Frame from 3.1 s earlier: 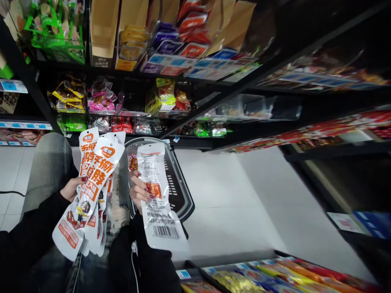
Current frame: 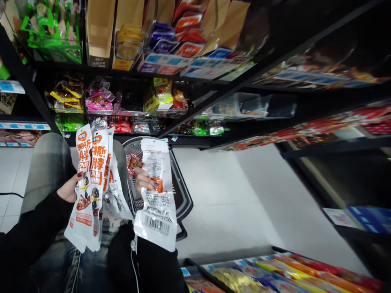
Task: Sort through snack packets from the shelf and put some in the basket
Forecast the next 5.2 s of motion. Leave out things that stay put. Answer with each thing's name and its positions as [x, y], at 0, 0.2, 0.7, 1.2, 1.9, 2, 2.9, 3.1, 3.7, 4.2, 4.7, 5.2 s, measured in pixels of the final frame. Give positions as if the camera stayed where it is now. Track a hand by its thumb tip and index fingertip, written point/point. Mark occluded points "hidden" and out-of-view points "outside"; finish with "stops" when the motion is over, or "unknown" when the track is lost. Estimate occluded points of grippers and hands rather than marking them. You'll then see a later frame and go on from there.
bunch of white and orange snack packets: [93, 187] [93, 187] [93, 189] [96, 197] [93, 196] [92, 197] [92, 201] [90, 202] [95, 198] [97, 195] stops
white and orange snack packet: [156, 193] [158, 191] [164, 186] [123, 194] [117, 203] [118, 204] hidden hidden hidden hidden hidden hidden
white and orange snack packet: hidden hidden hidden hidden hidden hidden [109, 185] [115, 186] [130, 185] [171, 174] [128, 182] [132, 193]
left hand: [84, 174]/[94, 172] [83, 175]/[92, 172] [82, 176]/[94, 176] [81, 187]/[95, 184] [81, 179]/[98, 190] [83, 180]/[99, 188] [99, 174]/[108, 176] [101, 177]/[106, 177] [102, 186]/[104, 177] [101, 184]/[101, 177] [100, 184]/[101, 176] [99, 193]/[106, 181]

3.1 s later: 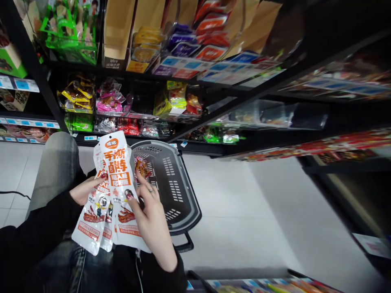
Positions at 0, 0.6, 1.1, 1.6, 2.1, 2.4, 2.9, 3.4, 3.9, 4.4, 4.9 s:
bunch of white and orange snack packets: [97, 203] [102, 200] [103, 197] [102, 197] [104, 197] [105, 198] [104, 198] [104, 201] [107, 194] stops
white and orange snack packet: [123, 190] [139, 190] [184, 183] [136, 186] [141, 199] [134, 203] hidden hidden hidden hidden hidden
white and orange snack packet: hidden [114, 204] [114, 204] [113, 204] [112, 205] [111, 211] [117, 208] [123, 196] [192, 194] [169, 180] [142, 179]
left hand: [108, 179]/[114, 179] [110, 188]/[111, 180] [108, 187]/[108, 179] [107, 187]/[109, 178] [106, 196]/[114, 183] [104, 199]/[111, 189] [110, 193]/[115, 182] [111, 183]/[113, 180] [111, 184]/[112, 181] stops
right hand: [129, 193]/[136, 202] [147, 193]/[152, 198] [167, 181]/[169, 185] [134, 178]/[131, 175] [133, 188]/[133, 167] [128, 192]/[124, 173] [132, 179]/[130, 169] [123, 186]/[127, 191] [189, 182]/[172, 173] [176, 163]/[157, 169] [142, 168]/[136, 168]

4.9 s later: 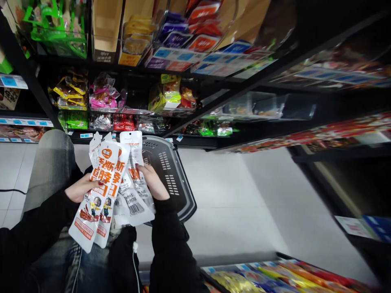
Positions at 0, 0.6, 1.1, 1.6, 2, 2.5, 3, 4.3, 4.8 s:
bunch of white and orange snack packets: [103, 191] [108, 192] [110, 194] [113, 194] [110, 192] [110, 182] [111, 173] [98, 179] [101, 182]
white and orange snack packet: [137, 175] [137, 196] hidden hidden hidden hidden hidden hidden hidden
white and orange snack packet: [97, 197] [104, 199] [104, 208] [115, 199] [113, 198] [120, 199] [134, 201] [128, 188] [140, 188]
left hand: [105, 184]/[107, 180] [114, 184]/[117, 180] [104, 177]/[92, 161] [114, 174]/[100, 167] [113, 169]/[105, 159] [112, 169]/[104, 159] [122, 185]/[120, 170] [91, 181]/[100, 169] [94, 185]/[104, 174]
right hand: [136, 164]/[131, 164] [132, 180]/[127, 176] [122, 191]/[124, 168] [126, 188]/[127, 169] [126, 178]/[121, 166] [119, 182]/[126, 169] [136, 185]/[136, 176] [125, 176]/[132, 168] [135, 177]/[144, 171]

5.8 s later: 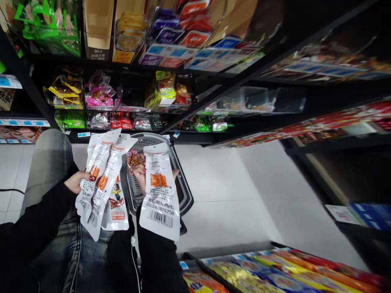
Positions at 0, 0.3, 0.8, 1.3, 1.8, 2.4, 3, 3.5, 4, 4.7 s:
bunch of white and orange snack packets: [101, 181] [100, 180] [97, 172] [103, 182] [99, 179] [93, 172] [98, 175] [99, 177] [94, 171] [97, 169]
white and orange snack packet: [159, 190] [162, 190] [121, 185] [100, 186] [88, 182] [82, 176] [93, 178] [102, 180] hidden hidden
white and orange snack packet: [117, 203] [116, 203] [119, 203] [122, 202] [124, 187] [159, 187] [148, 191] [142, 181] [109, 184] [108, 181]
left hand: [93, 182]/[102, 173] [93, 182]/[101, 172] [102, 182]/[104, 169] [97, 182]/[103, 172] [84, 181]/[94, 172] [81, 175]/[91, 162] [90, 179]/[98, 169] [101, 179]/[105, 169] [101, 179]/[103, 162] [105, 180]/[105, 166]
right hand: [174, 163]/[145, 154] [186, 170]/[149, 156] [133, 168]/[130, 159] [134, 165]/[132, 161] [131, 175]/[131, 173] [153, 178]/[144, 173] [149, 187]/[124, 191] [137, 191]/[133, 189] [107, 184]/[110, 192] [106, 193]/[118, 172]

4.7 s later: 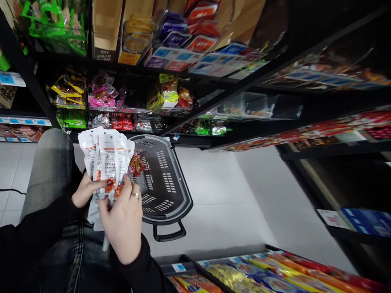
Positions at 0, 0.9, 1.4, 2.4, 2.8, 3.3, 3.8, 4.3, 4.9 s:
bunch of white and orange snack packets: [101, 171] [105, 178] [108, 176] [103, 175] [106, 177] [106, 177] [107, 177] [108, 174] [99, 172]
white and orange snack packet: hidden hidden hidden hidden hidden [104, 175] [105, 173] [108, 173] [114, 173]
white and orange snack packet: hidden [108, 179] [112, 176] [139, 189] [154, 191] [166, 178] [160, 176] [150, 173] [150, 173]
white and orange snack packet: [112, 183] [145, 179] hidden hidden hidden hidden hidden hidden hidden
left hand: [110, 182]/[109, 168] [103, 178]/[102, 169] [106, 175]/[104, 168] [105, 171]/[106, 167] [104, 171]/[104, 164] [104, 170]/[103, 163] [105, 169]/[104, 162] [108, 170]/[106, 162] [103, 167]/[103, 160]
right hand: [111, 196]/[123, 174] [152, 180]/[149, 179] unknown

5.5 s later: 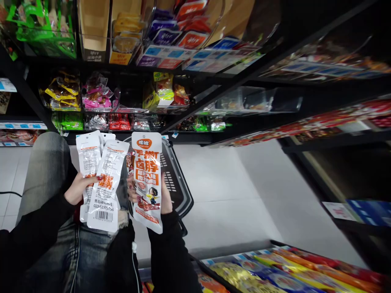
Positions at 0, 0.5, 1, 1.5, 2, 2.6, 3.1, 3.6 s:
white and orange snack packet: [147, 181] [165, 171] [144, 180] [144, 178] hidden hidden hidden hidden
white and orange snack packet: [106, 184] [107, 184] [109, 183] [110, 183] [141, 186] [158, 175] [142, 180] [146, 183]
left hand: [103, 177]/[101, 164] [103, 177]/[100, 162] [104, 176]/[101, 162] [104, 177]/[101, 165] [98, 169]/[98, 164] [99, 169]/[98, 162] [100, 170]/[98, 162] [100, 174]/[101, 167]
right hand: [156, 175]/[131, 180] [158, 182]/[157, 178] [149, 167]/[149, 166] [110, 186]/[118, 180] [141, 186]/[133, 186] [161, 175]/[160, 179] [150, 172]/[149, 173] [106, 186]/[110, 184]

